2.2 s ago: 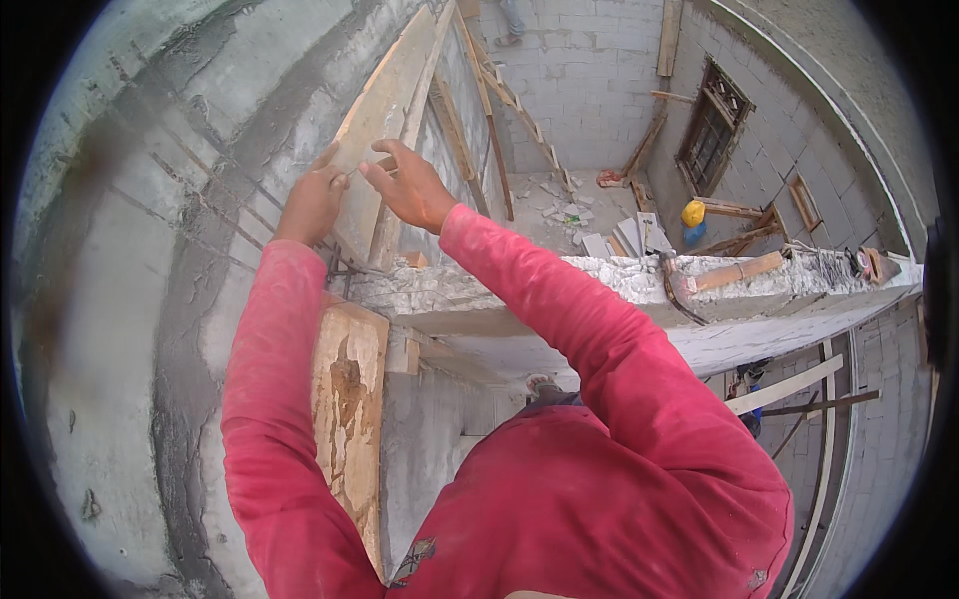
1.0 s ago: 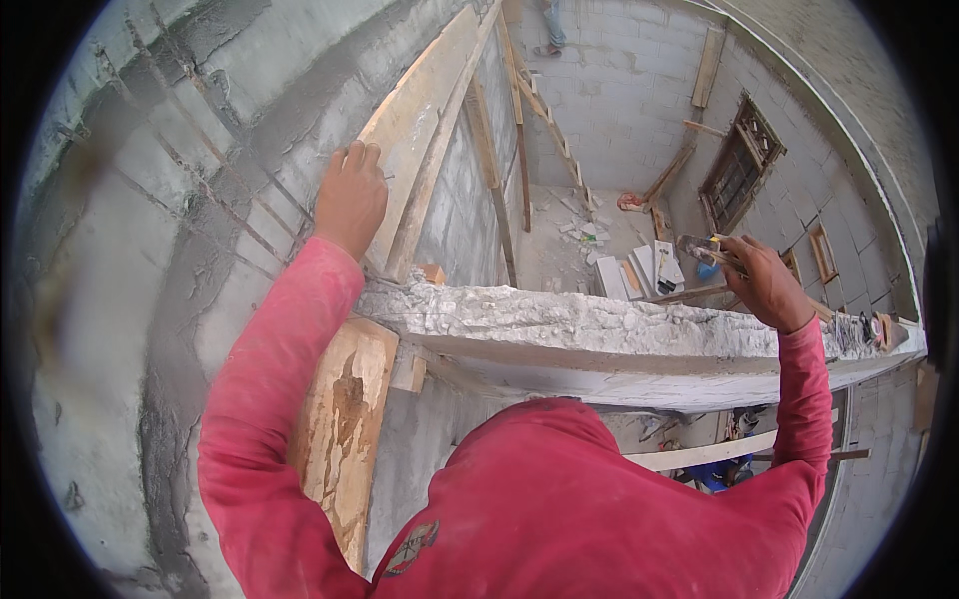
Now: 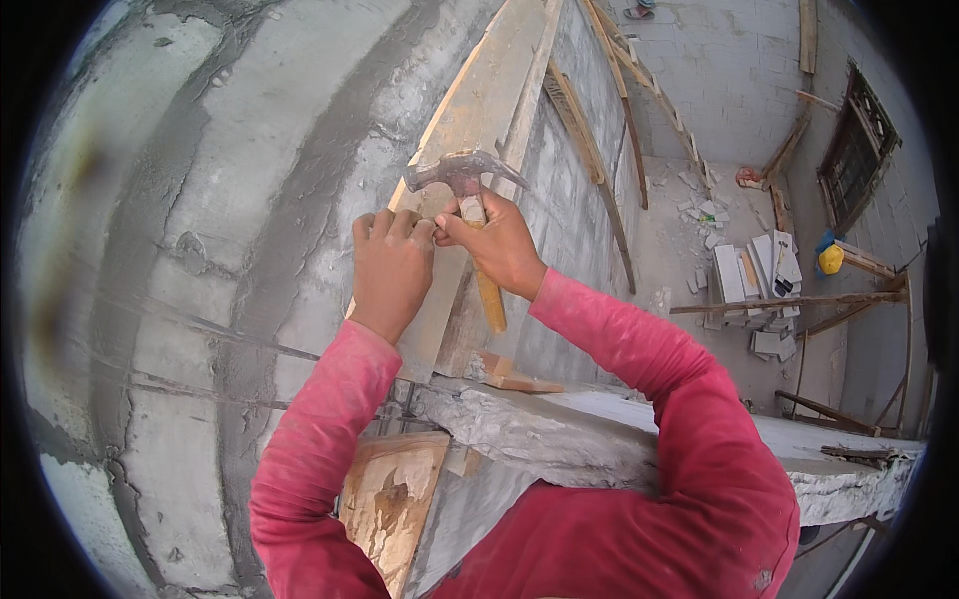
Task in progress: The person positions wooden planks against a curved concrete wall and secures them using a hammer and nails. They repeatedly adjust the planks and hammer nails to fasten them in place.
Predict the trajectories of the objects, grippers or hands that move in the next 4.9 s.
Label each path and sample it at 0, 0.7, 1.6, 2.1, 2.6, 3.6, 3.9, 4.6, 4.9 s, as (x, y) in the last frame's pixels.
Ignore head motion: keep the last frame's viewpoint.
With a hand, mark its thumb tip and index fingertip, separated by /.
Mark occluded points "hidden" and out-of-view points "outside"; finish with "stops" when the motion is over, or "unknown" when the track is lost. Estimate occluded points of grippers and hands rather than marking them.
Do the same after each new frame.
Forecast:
claw hammer with wooden handle: (475, 225) (585, 124) (563, 132) (550, 135) (551, 134) (534, 178) (521, 180) (533, 180) (515, 203)
long pale plywood plank: (477, 127) (485, 109) (494, 85) (504, 76) (500, 76) (491, 126) (477, 131) (458, 196) (454, 210)
left hand: (425, 237)/(424, 231) (495, 130)/(493, 128) (502, 107)/(495, 109) (503, 107)/(498, 109) (502, 106)/(494, 109) (488, 97)/(479, 59) (481, 94)/(466, 87) (501, 76)/(493, 74) (501, 78)/(494, 77)
right hand: (441, 219)/(443, 209) (563, 116)/(567, 114) (545, 143)/(559, 135) (536, 147)/(547, 138) (540, 143)/(552, 136) (512, 184)/(525, 179) (501, 189)/(513, 182) (524, 164)/(533, 165) (520, 172)/(533, 164)

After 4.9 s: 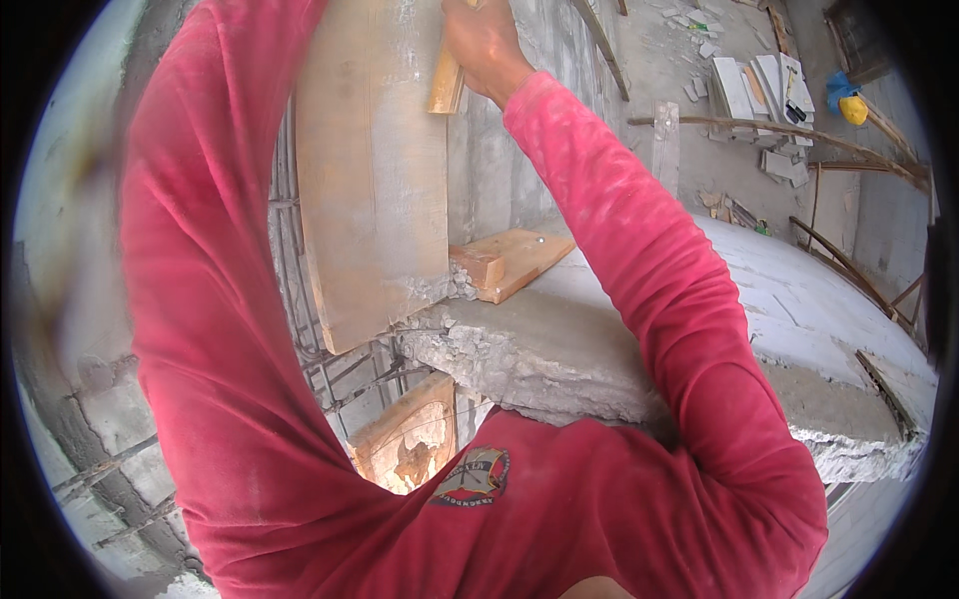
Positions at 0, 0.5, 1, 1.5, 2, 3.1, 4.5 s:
claw hammer with wooden handle: (454, 42) (471, 26) (525, 188) (483, 287) (524, 224) (567, 153) (518, 246)
long pale plywood plank: (375, 75) (393, 68) (310, 103) (232, 149) (239, 204) (242, 219) (272, 183)
right hand: outside (460, 18)/outside (530, 207)/(515, 189) (504, 295)/(468, 280) (524, 253)/(510, 223) (531, 196)/(528, 167) (526, 262)/(518, 236)

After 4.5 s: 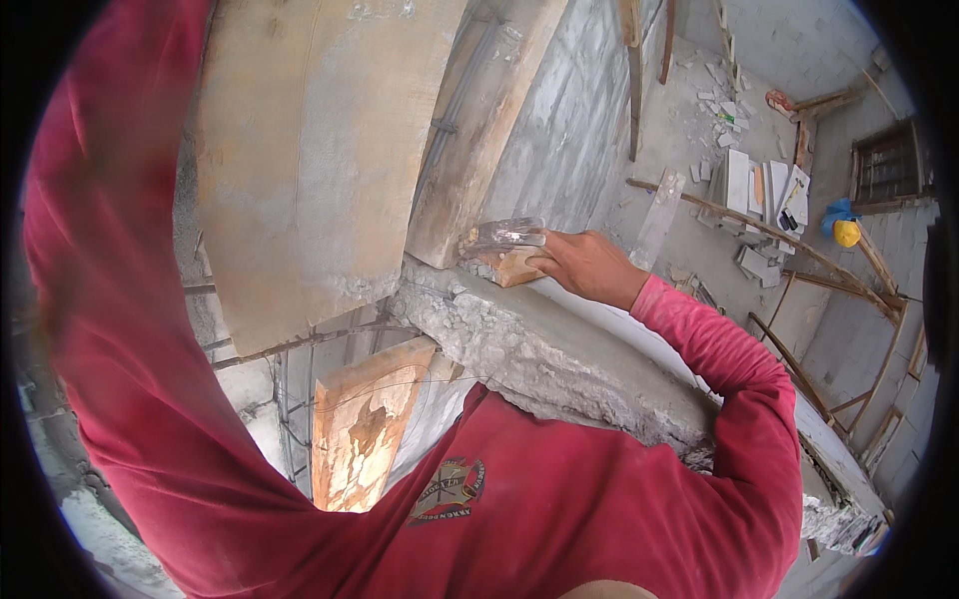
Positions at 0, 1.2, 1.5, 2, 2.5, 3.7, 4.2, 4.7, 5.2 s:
claw hammer with wooden handle: (536, 244) (535, 153) (529, 146) (545, 139) (539, 134) (543, 130) (608, 121) (624, 118) (626, 30)
long pale plywood plank: (322, 97) outside outside (450, 72) (452, 51) (456, 33) (430, 94) (428, 108) outside
right hand: (541, 260)/(538, 235) (516, 157)/(529, 136) (516, 143)/(526, 127) (527, 131)/(534, 130) (521, 133)/(530, 131) (529, 116)/(530, 121) (589, 106)/(591, 103) (629, 90)/(621, 93) (616, 34)/(622, 36)

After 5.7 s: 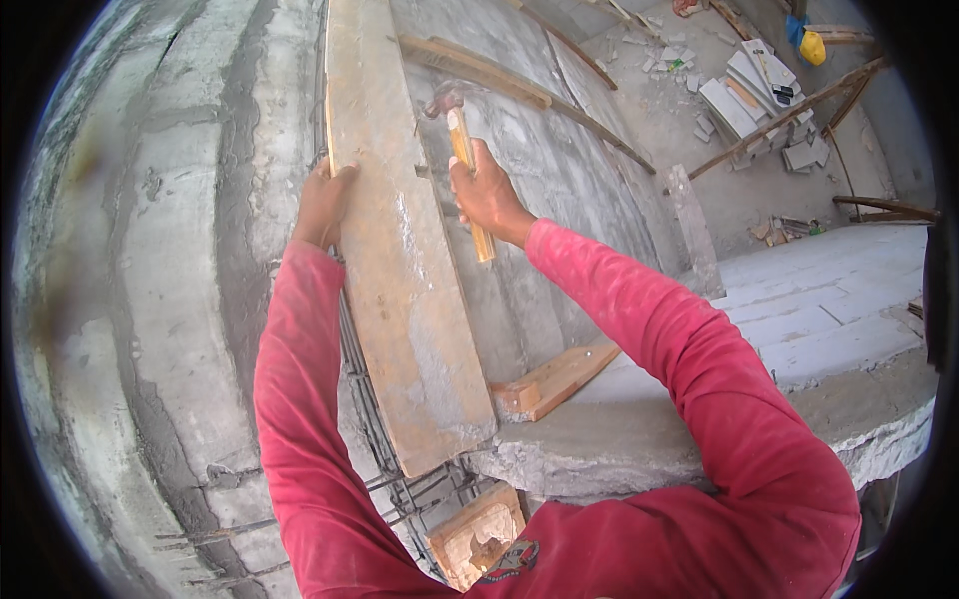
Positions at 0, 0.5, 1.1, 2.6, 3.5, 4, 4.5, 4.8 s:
claw hammer with wooden handle: (463, 153) (468, 221) (465, 232) (463, 149) (465, 136) (481, 106) (499, 100) (478, 115)
long pale plywood plank: (382, 195) (394, 240) (397, 258) (389, 215) (388, 204) (389, 203) (390, 209) (391, 216)
right hand: (452, 165)/(460, 159) (455, 234)/(467, 215) (451, 245)/(467, 224) (455, 145)/(469, 132) (457, 150)/(471, 141) (466, 117)/(480, 111) (475, 105)/(484, 95) (463, 130)/(473, 123)

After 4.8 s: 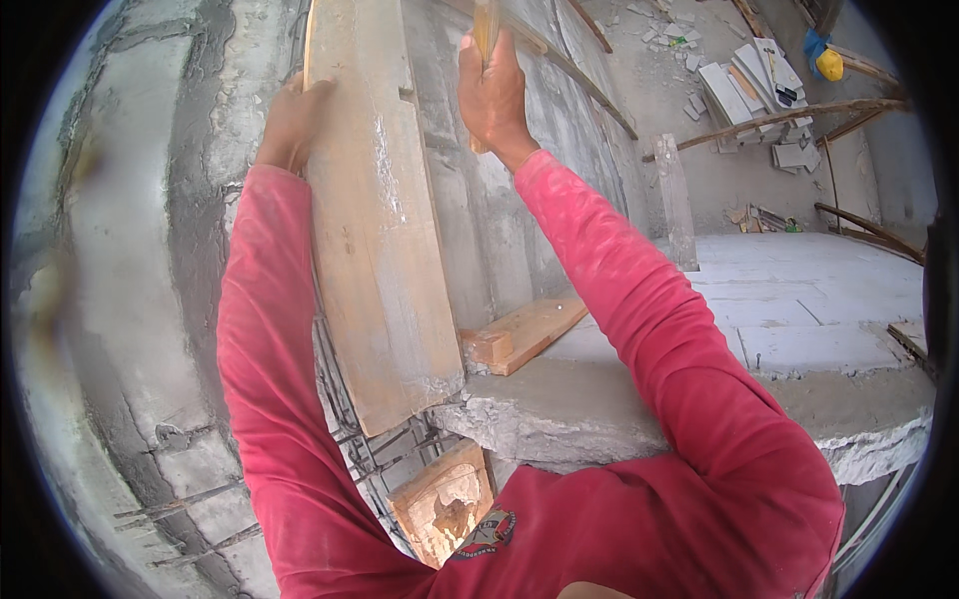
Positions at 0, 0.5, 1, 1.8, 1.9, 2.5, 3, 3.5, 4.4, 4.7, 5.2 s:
claw hammer with wooden handle: (485, 33) (452, 78) (465, 59) (555, 342) (600, 389) (637, 423) (638, 439) stops
long pale plywood plank: (364, 135) (366, 121) (376, 115) (359, 209) (363, 214) (370, 231) stops
left hand: (333, 83)/(338, 79) (333, 61)/(334, 57) (341, 64)/(338, 61) (359, 283)/(342, 214) (370, 302)/(355, 237) (347, 453)/(318, 410) (396, 566)/(381, 555) (422, 546)/(411, 529) (423, 540)/(423, 529) (415, 537)/(416, 523) (395, 529)/(376, 505)
right hand: (465, 46)/(477, 42) (445, 86)/(457, 83) (448, 63)/(461, 66) (589, 379)/(582, 314) (638, 416)/(630, 366) (665, 442)/(657, 414) (737, 408)/(739, 400) (689, 384)/(690, 376) (680, 386)/(680, 377) (681, 383)/(681, 374) (695, 395)/(695, 385)

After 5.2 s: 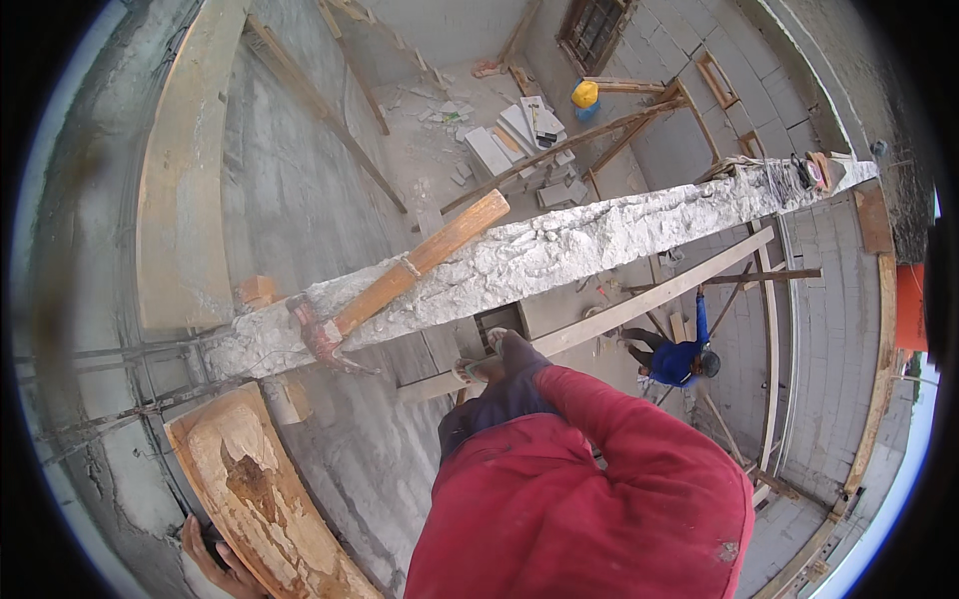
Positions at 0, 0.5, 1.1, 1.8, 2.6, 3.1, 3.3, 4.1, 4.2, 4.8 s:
small metal nail: hidden hidden hidden hidden (587, 343) (449, 425) (309, 486) (270, 536) (275, 535) (142, 345)
left hand: (217, 545)/(191, 521) (181, 483)/(162, 459) (179, 465)/(164, 442) (183, 474)/(173, 458) (177, 515)/(172, 502) (192, 524)/(185, 507) (189, 527)/(185, 510) (273, 543)/(246, 508) (279, 539)/(265, 517) (165, 330)/(169, 312)
right hand: (489, 362)/(486, 356) (521, 374)/(519, 367) (507, 412)/(506, 404) (623, 362)/(629, 336) (593, 348)/(585, 340) (389, 458)/(368, 452) (339, 487)/(324, 480) (298, 538)/(283, 528) (296, 542)/(282, 531) (427, 283)/(400, 251)

